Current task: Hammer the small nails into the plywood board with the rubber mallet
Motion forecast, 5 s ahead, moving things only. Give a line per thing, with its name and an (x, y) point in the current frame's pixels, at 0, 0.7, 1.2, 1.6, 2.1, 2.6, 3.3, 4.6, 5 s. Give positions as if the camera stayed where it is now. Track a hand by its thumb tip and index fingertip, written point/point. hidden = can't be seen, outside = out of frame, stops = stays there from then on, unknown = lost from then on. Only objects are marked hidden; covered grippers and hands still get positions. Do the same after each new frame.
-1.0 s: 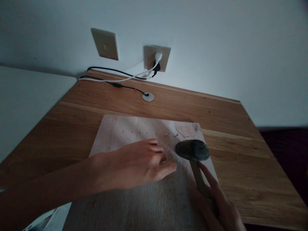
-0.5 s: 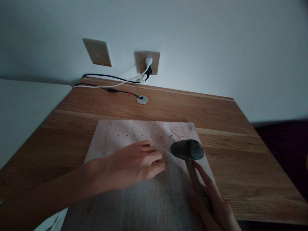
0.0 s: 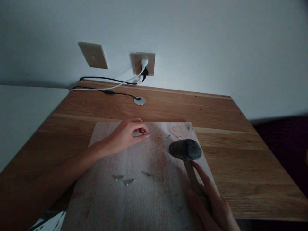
black rubber mallet with wooden handle: (188, 162) (188, 162) (188, 162) (188, 162) (188, 162) (166, 144) (163, 144) stops
right hand: (192, 192)/(190, 160) (193, 199)/(194, 161) (194, 188)/(191, 159) (192, 187)/(190, 159) (195, 190)/(191, 159) (173, 169)/(166, 142) (171, 167)/(164, 141) (172, 171)/(165, 144) (172, 171)/(165, 143)

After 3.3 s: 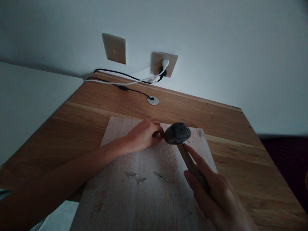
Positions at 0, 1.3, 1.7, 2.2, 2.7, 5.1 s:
black rubber mallet with wooden handle: (181, 147) (181, 149) (182, 149) (180, 149) (187, 147) hidden
small silver nail: (159, 176) (159, 176) (159, 176) (159, 176) (159, 176) (152, 133)
left hand: (160, 136)/(161, 140) (159, 137)/(161, 141) (159, 137)/(160, 140) (158, 138)/(160, 141) (160, 138)/(161, 140) (152, 135)/(151, 137)

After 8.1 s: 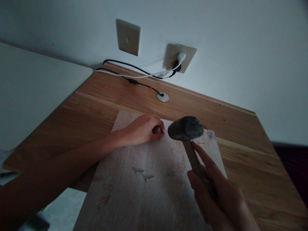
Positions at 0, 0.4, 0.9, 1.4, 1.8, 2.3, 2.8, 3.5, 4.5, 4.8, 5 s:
black rubber mallet with wooden handle: (188, 144) (181, 145) (180, 146) (184, 147) (186, 147) (194, 154) (197, 160) (201, 167) (199, 165) (183, 144) (174, 139)
small silver nail: (171, 174) (171, 174) (171, 174) (171, 174) (171, 174) (171, 174) (164, 153) (156, 127) (154, 131) stops
left hand: (159, 135)/(161, 136) (158, 134)/(160, 136) (157, 134)/(159, 138) (157, 134)/(160, 136) (158, 134)/(160, 136) (160, 135)/(161, 134) (175, 180)/(170, 183) (155, 126)/(156, 128) (152, 131)/(153, 131) stops
right hand: (193, 171)/(189, 142) (189, 171)/(183, 145) (187, 174)/(182, 145) (192, 174)/(186, 147) (193, 174)/(188, 147) (199, 180)/(195, 153) unknown

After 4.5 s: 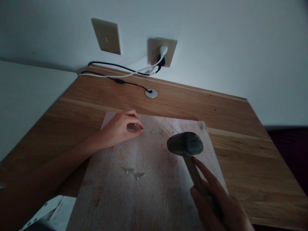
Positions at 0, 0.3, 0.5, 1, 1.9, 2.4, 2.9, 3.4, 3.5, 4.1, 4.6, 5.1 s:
black rubber mallet with wooden handle: (188, 158) (166, 139) (159, 135) (158, 136) (159, 136) (159, 136) (158, 137) (161, 135) (161, 135) (159, 138) (163, 137) (160, 139)
right hand: (196, 191)/(192, 155) (177, 170)/(169, 136) (166, 162)/(160, 133) (165, 162)/(159, 135) (165, 165)/(161, 135) (166, 164)/(161, 135) (166, 164)/(160, 136) (168, 164)/(164, 135) (167, 164)/(164, 135) (164, 161)/(162, 137) (166, 163)/(165, 137) (165, 164)/(163, 138)

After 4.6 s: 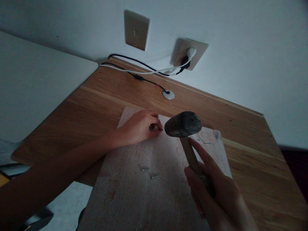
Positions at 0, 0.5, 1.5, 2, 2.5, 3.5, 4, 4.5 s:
black rubber mallet with wooden handle: (185, 140) (180, 142) (183, 140) (181, 141) (193, 162) stops
small silver nail: (162, 130) (161, 130) (162, 130) (162, 130) (152, 129) (152, 129) hidden hidden
small silver nail: (146, 169) (146, 169) (146, 169) (146, 169) (146, 169) (149, 125) (152, 126) (153, 127)
left hand: (158, 130)/(160, 132) (156, 131)/(160, 132) (158, 131)/(159, 132) (157, 131)/(159, 133) (146, 170)/(143, 170) (149, 126)/(148, 129) (152, 127)/(151, 131) (152, 127)/(152, 131)
right hand: (189, 168)/(186, 140) (187, 168)/(183, 141) (190, 168)/(186, 140) (187, 169)/(183, 141) (201, 196)/(196, 161) (204, 195)/(198, 161) (202, 193)/(198, 161) (202, 197)/(197, 161)

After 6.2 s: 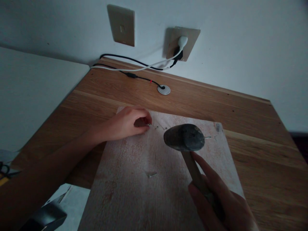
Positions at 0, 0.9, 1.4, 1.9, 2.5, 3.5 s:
black rubber mallet with wooden handle: (187, 154) (164, 133) (162, 135) (167, 132) stops
right hand: (195, 181)/(186, 150) (172, 160)/(164, 132) (171, 163)/(163, 133) (175, 161)/(169, 131) (173, 162)/(166, 133) (176, 164)/(169, 133)

